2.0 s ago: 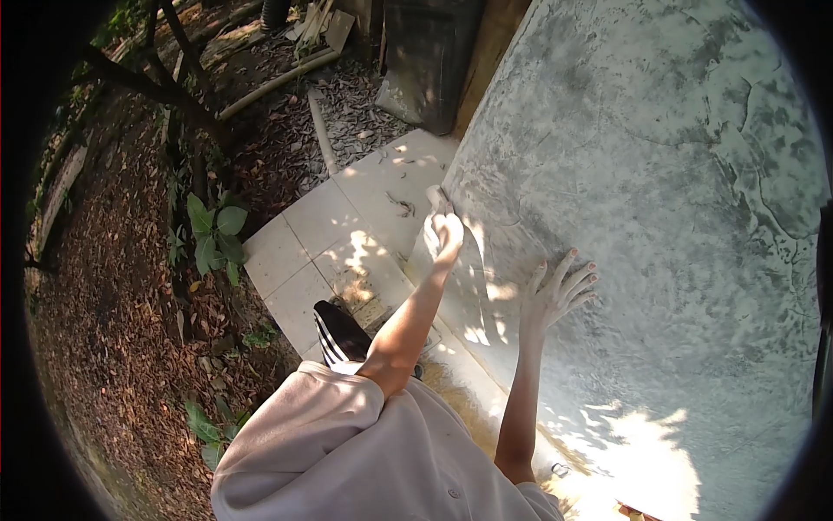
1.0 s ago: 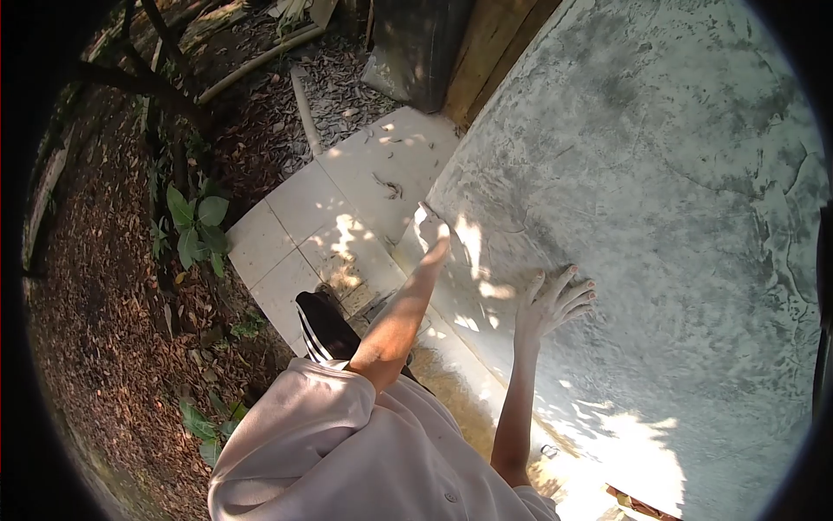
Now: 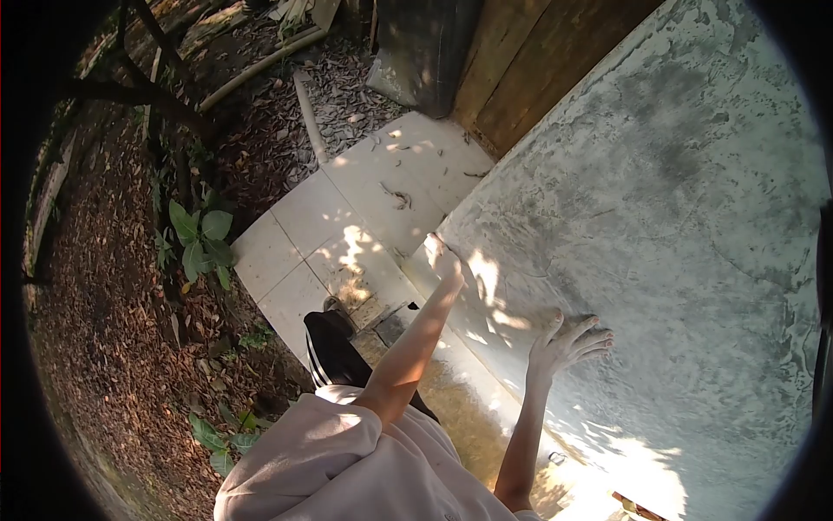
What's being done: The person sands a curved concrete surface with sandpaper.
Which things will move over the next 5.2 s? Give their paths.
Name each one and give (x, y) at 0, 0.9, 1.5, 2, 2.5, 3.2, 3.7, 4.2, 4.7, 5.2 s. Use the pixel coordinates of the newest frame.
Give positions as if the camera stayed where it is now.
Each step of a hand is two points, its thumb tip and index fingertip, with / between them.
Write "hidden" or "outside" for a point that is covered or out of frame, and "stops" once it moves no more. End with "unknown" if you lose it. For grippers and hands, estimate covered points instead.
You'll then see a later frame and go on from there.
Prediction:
dusty folded sandpaper: (435, 244) (439, 250) (438, 248) (434, 243) (435, 229) (431, 224) (435, 220) (444, 218) (470, 206) (611, 242)
left hand: (447, 238)/(453, 242) (452, 255)/(458, 254) (443, 253)/(450, 256) (441, 241)/(443, 240) (446, 232)/(449, 232) (436, 231)/(444, 239) (446, 232)/(444, 231) (453, 233)/(452, 242) (475, 237)/(467, 249) (604, 267)/(618, 232)

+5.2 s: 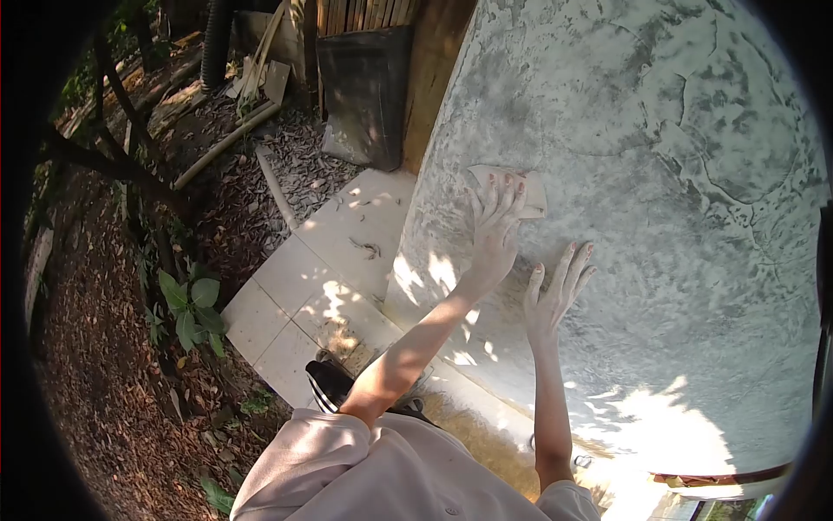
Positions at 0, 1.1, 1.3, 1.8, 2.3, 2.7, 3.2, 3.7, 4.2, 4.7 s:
dusty folded sandpaper: (510, 193) (572, 254) (624, 284) (630, 312) (614, 309) (661, 308) (694, 315) (702, 326) (652, 362) (668, 354)
left hand: (513, 214)/(511, 183) (513, 253)/(505, 212) (514, 256)/(501, 214) (552, 275)/(522, 227) (555, 278)/(520, 225) (552, 280)/(521, 225) (549, 281)/(515, 228) stops
right hand: (539, 264)/(571, 241) (558, 259)/(569, 235) (610, 284)/(631, 268) (611, 304)/(640, 300) (596, 304)/(627, 299) (642, 298)/(672, 302) (676, 305)/(702, 311) (685, 312)/(706, 317) (648, 349)/(654, 363) (660, 341)/(676, 353)

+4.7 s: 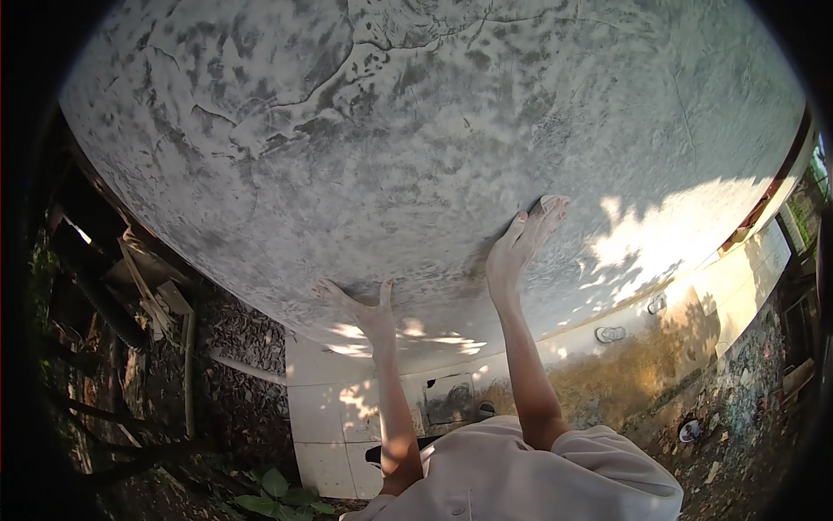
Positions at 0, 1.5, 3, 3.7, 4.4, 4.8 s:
dusty folded sandpaper: (549, 210) outside outside outside outside outside
left hand: (389, 279)/(320, 279) (291, 44)/outside (276, 14)/outside (277, 16)/outside unknown
right hand: (523, 212)/(558, 198) outside outside outside outside outside

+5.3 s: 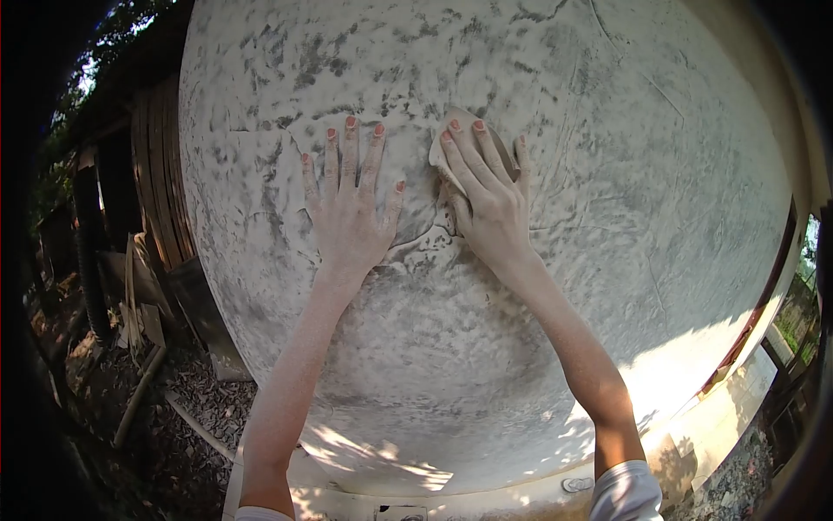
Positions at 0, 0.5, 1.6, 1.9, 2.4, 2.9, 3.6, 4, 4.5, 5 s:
dusty folded sandpaper: (469, 147) (450, 137) (368, 163) (395, 127) (331, 153) (343, 135) (370, 99) (343, 118) (268, 154) (277, 155)
left hand: (392, 182)/(383, 128) (381, 191)/(352, 137) (313, 229)/(282, 190) (304, 233)/(271, 197) (292, 240)/(259, 204) (288, 247)/(256, 207) (263, 244)/(240, 204) (262, 245)/(241, 203) unknown
right hand: (452, 182)/(446, 138) (435, 169)/(432, 128) (371, 180)/(359, 141) (378, 154)/(375, 114) (323, 196)/(310, 159) (332, 171)/(324, 133) (345, 127)/(355, 88) (325, 135)/(337, 99) (272, 168)/(271, 134) (269, 194)/(259, 161)

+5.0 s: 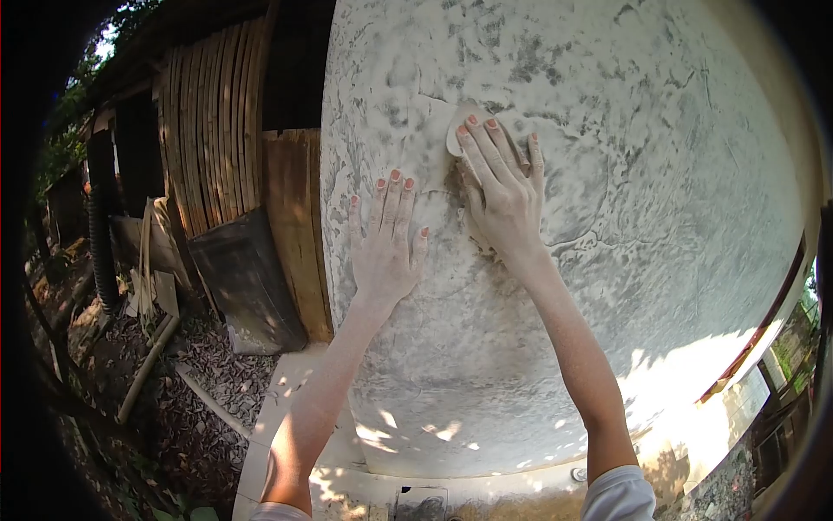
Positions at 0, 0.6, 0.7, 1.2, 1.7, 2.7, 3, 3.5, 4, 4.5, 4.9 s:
dusty folded sandpaper: (482, 138) (556, 133) (473, 138) (462, 181) (542, 151) (596, 276) (512, 353) (524, 370) (561, 378) (589, 381) (590, 390)
left hand: (421, 229)/(410, 180) (417, 233)/(409, 186) (415, 238)/(405, 190) (405, 255)/(394, 206) (405, 255)/(392, 207) (402, 296)/(379, 256) (408, 317)/(378, 280) (421, 340)/(379, 308) (445, 355)/(390, 328) (474, 358)/(411, 339) (494, 365)/(442, 349)
right hand: (460, 175)/(456, 137) (529, 132)/(548, 103) (467, 169)/(474, 134) (465, 204)/(461, 168) (517, 182)/(519, 144) (566, 285)/(598, 273) (484, 358)/(519, 342) (498, 367)/(533, 364) (551, 372)/(568, 376) (586, 372)/(593, 382) (582, 379)/(590, 389)

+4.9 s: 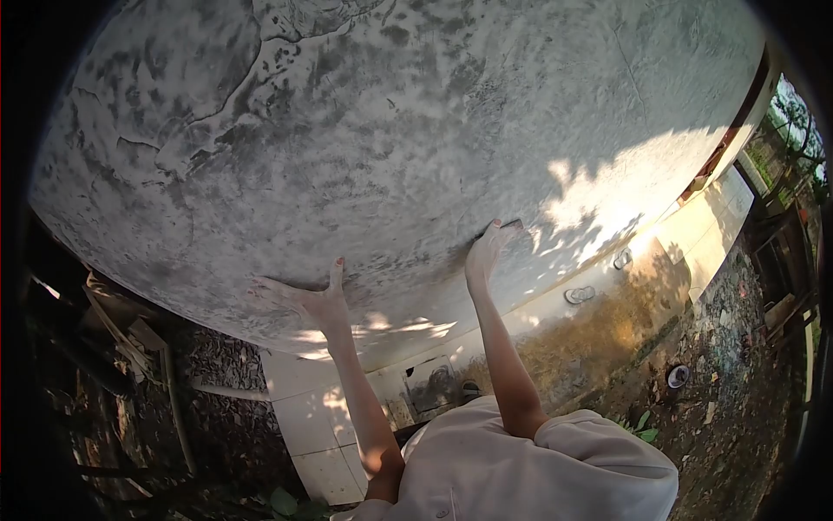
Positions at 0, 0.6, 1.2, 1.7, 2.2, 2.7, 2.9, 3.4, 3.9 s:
dusty folded sandpaper: (509, 231) (482, 235) (517, 229) (521, 231) (520, 228) (490, 241) (477, 247) (512, 228) (534, 199)
right hand: (487, 220)/(512, 226) (476, 231)/(503, 230) (513, 219)/(532, 223) (510, 223)/(531, 218) (513, 226)/(528, 223) unknown

